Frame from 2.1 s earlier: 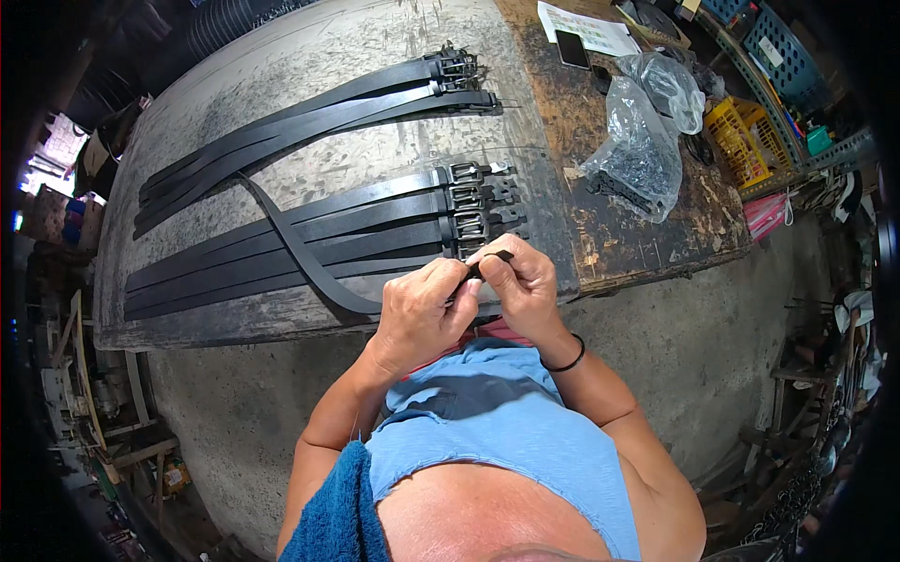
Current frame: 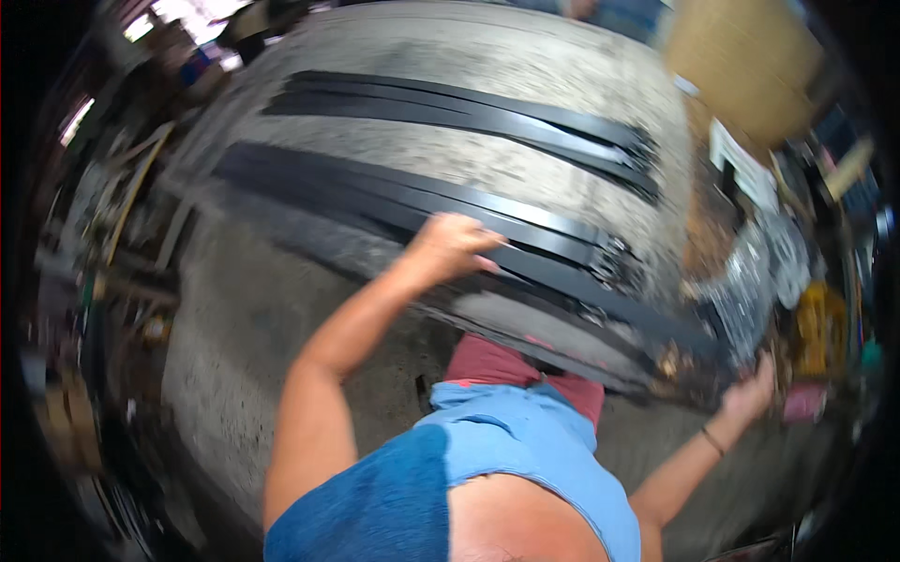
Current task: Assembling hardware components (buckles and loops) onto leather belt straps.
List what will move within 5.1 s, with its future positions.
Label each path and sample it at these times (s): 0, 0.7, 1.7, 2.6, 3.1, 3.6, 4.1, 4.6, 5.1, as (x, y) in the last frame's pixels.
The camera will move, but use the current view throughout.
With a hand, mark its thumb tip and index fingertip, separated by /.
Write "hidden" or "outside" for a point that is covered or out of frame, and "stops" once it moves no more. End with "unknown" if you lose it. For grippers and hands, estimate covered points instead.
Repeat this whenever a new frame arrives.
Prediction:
black leather belt with buckle: (527, 266) (500, 222) (458, 217) (458, 217) (458, 217) (458, 217) (458, 217) (458, 217) hidden
black leather belt with buckle: (457, 112) (457, 112) (457, 112) (468, 103) (430, 145) (402, 175) (403, 178) (398, 214) (391, 203)
black plastic hang tag: hidden hidden hidden (700, 304) (703, 353) (679, 315) (551, 301) (585, 312) hidden
left hand: (488, 268)/(495, 240) (375, 207)/(363, 182) (571, 176)/(569, 156) (613, 163)/(614, 136) (544, 210)/(543, 179) (510, 261)/(518, 262) (535, 287)/(554, 269) (566, 319)/(563, 314) (550, 299)/(552, 296)
right hand: (760, 357)/(761, 348) (639, 275)/(641, 277) (690, 308)/(700, 310) (692, 304)/(700, 317) (702, 352)/(709, 345) (681, 336)/(677, 336) (558, 308)/(559, 297) (594, 321)/(596, 304) (586, 310)/(587, 309)

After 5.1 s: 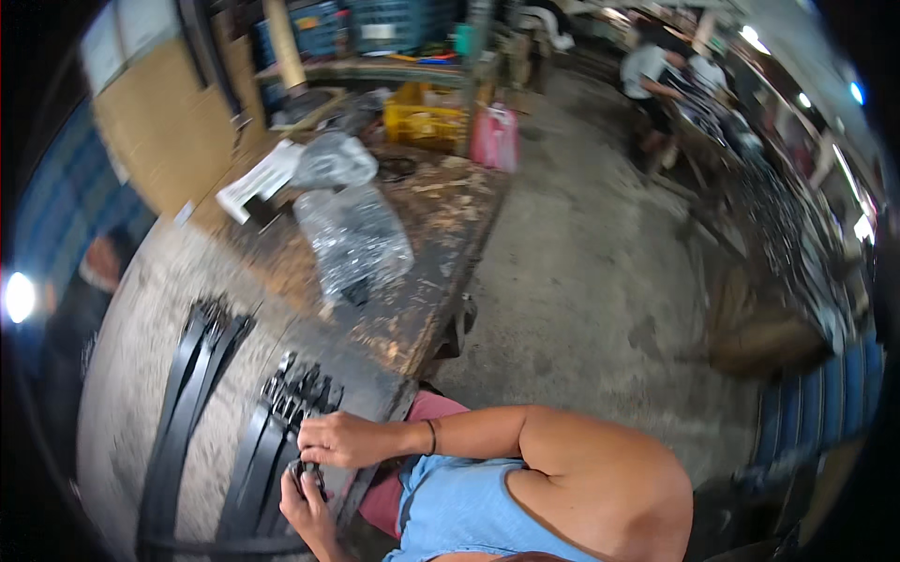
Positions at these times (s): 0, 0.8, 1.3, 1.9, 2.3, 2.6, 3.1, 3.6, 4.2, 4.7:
black leather belt with buckle: (232, 547) hidden hidden hidden hidden hidden hidden hidden (208, 503) (245, 485)
black plastic hang tag: hidden hidden (307, 438) (302, 443) hidden hidden hidden hidden (342, 342) (371, 318)
left hand: (303, 472)/(305, 466) (294, 448)/(292, 443) (305, 455)/(302, 450) (299, 455)/(304, 457) (302, 452)/(301, 452) (292, 455)/(281, 441) (318, 472)/(310, 471) (308, 468)/(305, 466) (311, 422)/(275, 406) (311, 423)/(289, 394)
right hand: (308, 455)/(312, 448) (311, 454)/(314, 445) (301, 427)/(306, 428) (302, 437)/(303, 432) (310, 453)/(306, 441) (308, 468)/(305, 452) (296, 450)/(312, 454) (309, 467)/(312, 461) (354, 318)/(356, 331) (375, 290)/(378, 298)

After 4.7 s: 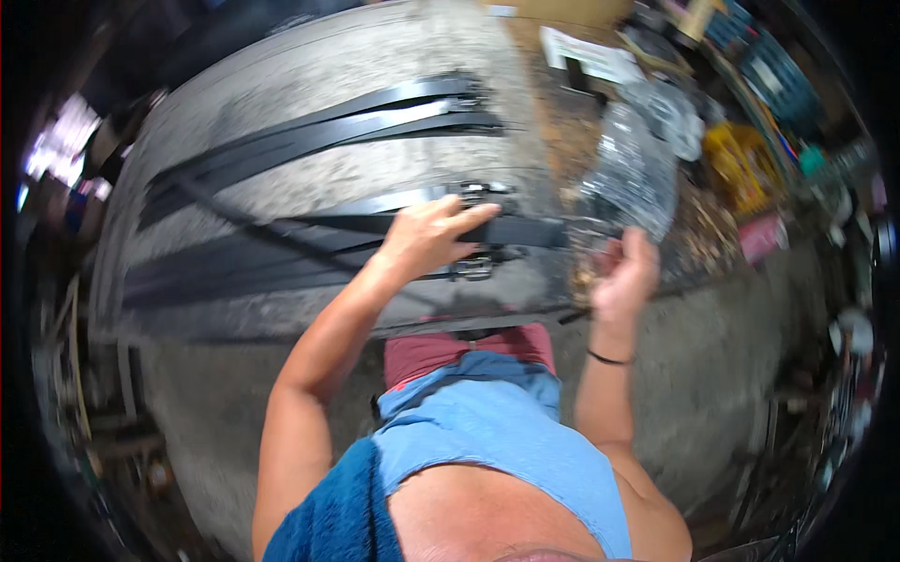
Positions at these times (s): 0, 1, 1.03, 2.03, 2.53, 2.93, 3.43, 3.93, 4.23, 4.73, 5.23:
black leather belt with buckle: (352, 226) (412, 306) (413, 304) (334, 297) (334, 294) (317, 284) (309, 289) stops
black leather belt with buckle: hidden (308, 222) (308, 222) (308, 222) (308, 222) (308, 222) (308, 222) (308, 222) (315, 215) (331, 229) (289, 273)
black plastic hang tag: (613, 242) hidden hidden (516, 286) hidden hidden hidden (517, 274) stops
left hand: (476, 249)/(494, 212) (492, 330)/(500, 294) (487, 328)/(495, 294) (247, 315)/(224, 291) (247, 311)/(228, 287) (252, 299)/(233, 277) (252, 298)/(228, 282) (231, 296)/(210, 288) (264, 264)/(241, 247) (301, 248)/(295, 231) (295, 279)/(267, 270)
right hand: (638, 230)/(632, 237) (803, 338)/(809, 336) (790, 332)/(797, 329) (525, 278)/(526, 274) (487, 300)/(490, 272) (494, 291)/(497, 265) (500, 289)/(505, 266) (492, 201)/(493, 187) (476, 183)/(480, 170) (605, 160)/(600, 158) (605, 235)/(604, 232)

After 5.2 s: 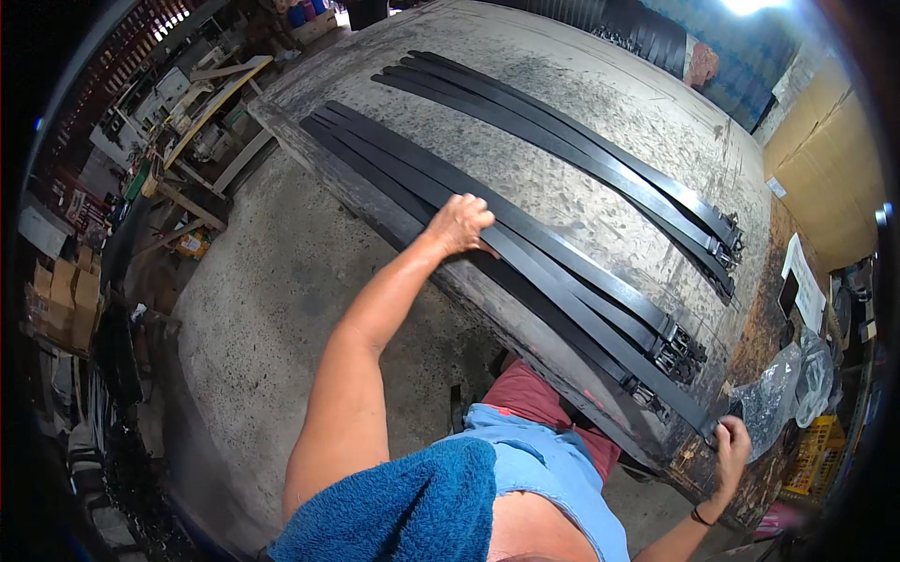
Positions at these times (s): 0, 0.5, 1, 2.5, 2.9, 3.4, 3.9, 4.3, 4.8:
black leather belt with buckle: (513, 253) (612, 294) (662, 336) stops
black leather belt with buckle: hidden (648, 201) (648, 201) (607, 178) (625, 188) (614, 189) (611, 188) (604, 185) (613, 199)
black plastic hang tag: hidden hidden hidden hidden hidden (729, 407) (731, 428) (733, 413) (721, 342)
left hand: (498, 254)/(482, 225) (521, 290)/(520, 247) (630, 509)/(606, 505) (708, 297)/(711, 270) (698, 308)/(711, 278) (699, 325)/(718, 298) (682, 331)/(708, 297) (680, 319)/(695, 284) (655, 323)/(659, 307)
right hand: (722, 429)/(722, 427) (659, 364)/(663, 361) (685, 393)/(689, 394) (727, 410)/(725, 415) (732, 410)/(730, 411) (725, 412)/(725, 415) (721, 435)/(720, 432) (724, 426)/(714, 424) (704, 370)/(703, 364)

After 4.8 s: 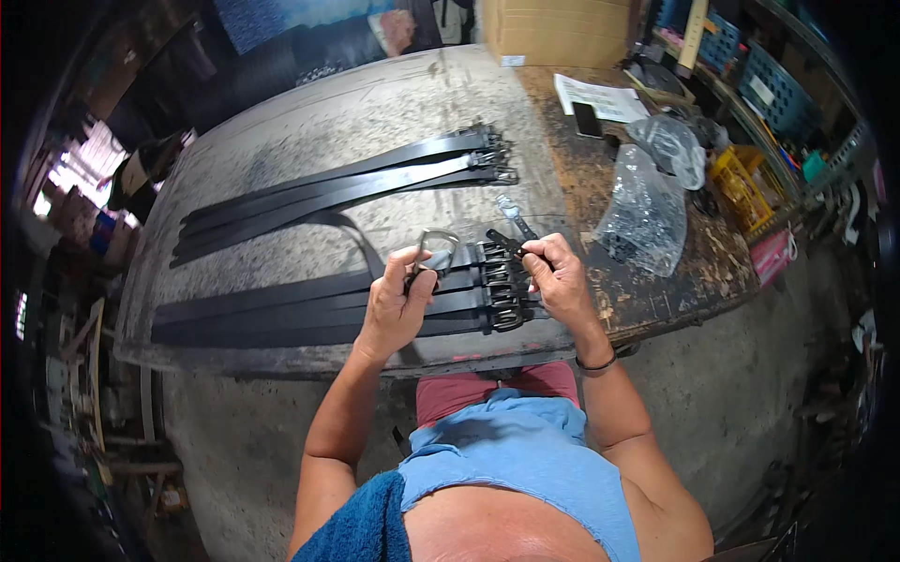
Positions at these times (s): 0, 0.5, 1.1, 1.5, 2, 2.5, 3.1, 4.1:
black leather belt with buckle: (337, 221) (326, 224) (333, 225) (338, 222) (297, 239) (295, 241) (331, 233) (365, 234)
black plastic hang tag: (519, 222) (395, 275) (484, 213) (495, 217) (512, 220) (532, 225) hidden (582, 242)
left hand: (430, 273)/(424, 259) (418, 309)/(434, 290) (474, 295)/(467, 266) (474, 283)/(472, 267) (514, 310)/(507, 283) (531, 321)/(509, 292) (546, 310)/(526, 296) (540, 269)/(522, 223)
right hand: (527, 256)/(523, 252) (437, 298)/(428, 301) (486, 258)/(494, 255) (498, 259)/(504, 263) (541, 300)/(535, 282) (538, 281)/(544, 291) (567, 283)/(570, 289) (583, 249)/(562, 258)

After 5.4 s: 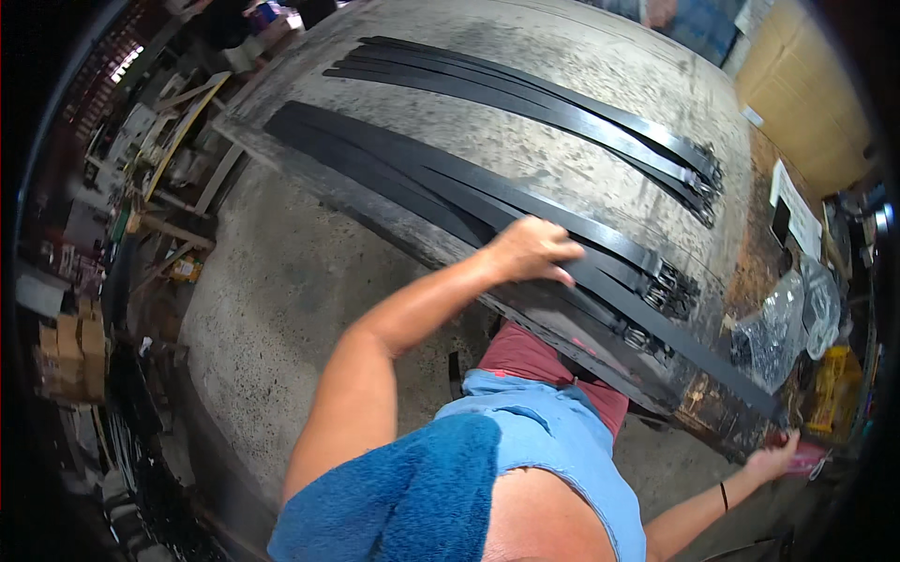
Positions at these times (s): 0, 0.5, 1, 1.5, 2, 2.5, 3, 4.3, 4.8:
black leather belt with buckle: (570, 267) (575, 218) (589, 211) (589, 211) (589, 211) (589, 211) (589, 211) hidden hidden
black leather belt with buckle: hidden (557, 109) (557, 109) (557, 109) (557, 109) (545, 109) (567, 120) (487, 203) (462, 209)
black plastic hang tag: hidden (690, 309) (667, 302) (667, 302) hidden hidden hidden hidden hidden
black plastic hang tag: hidden hidden (725, 347) (722, 339) (705, 337) (704, 337) (709, 335) (615, 280) (669, 347)
left hand: (564, 283)/(576, 252) (379, 166)/(386, 140) (505, 230)/(513, 196) (598, 275)/(612, 253) (643, 227)/(640, 203) (668, 183)/(660, 159) (686, 212)/(682, 180) (636, 339)/(627, 327) (653, 357)/(659, 338)
right hand: (795, 431)/(789, 427) (682, 307)/(675, 311) (702, 354)/(702, 348) (708, 360)/(712, 356) (701, 364)/(703, 360) (700, 366)/(701, 361) (703, 361)/(703, 356) (637, 358)/(661, 332) (691, 352)/(686, 357)

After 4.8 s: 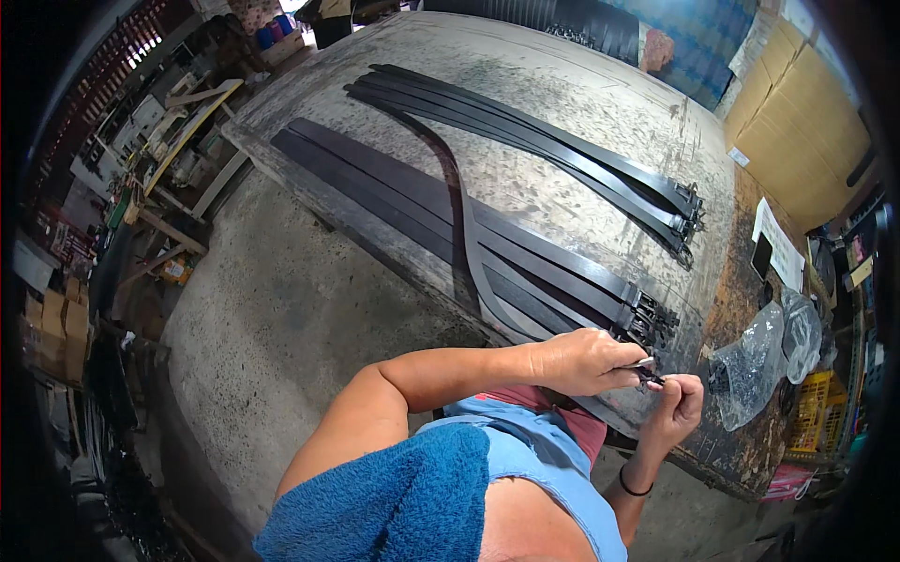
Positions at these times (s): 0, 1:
black plastic hang tag: (648, 374) (655, 411)
left hand: (632, 381)/(639, 364) (638, 426)/(634, 403)
right hand: (669, 378)/(665, 383) (680, 401)/(658, 395)

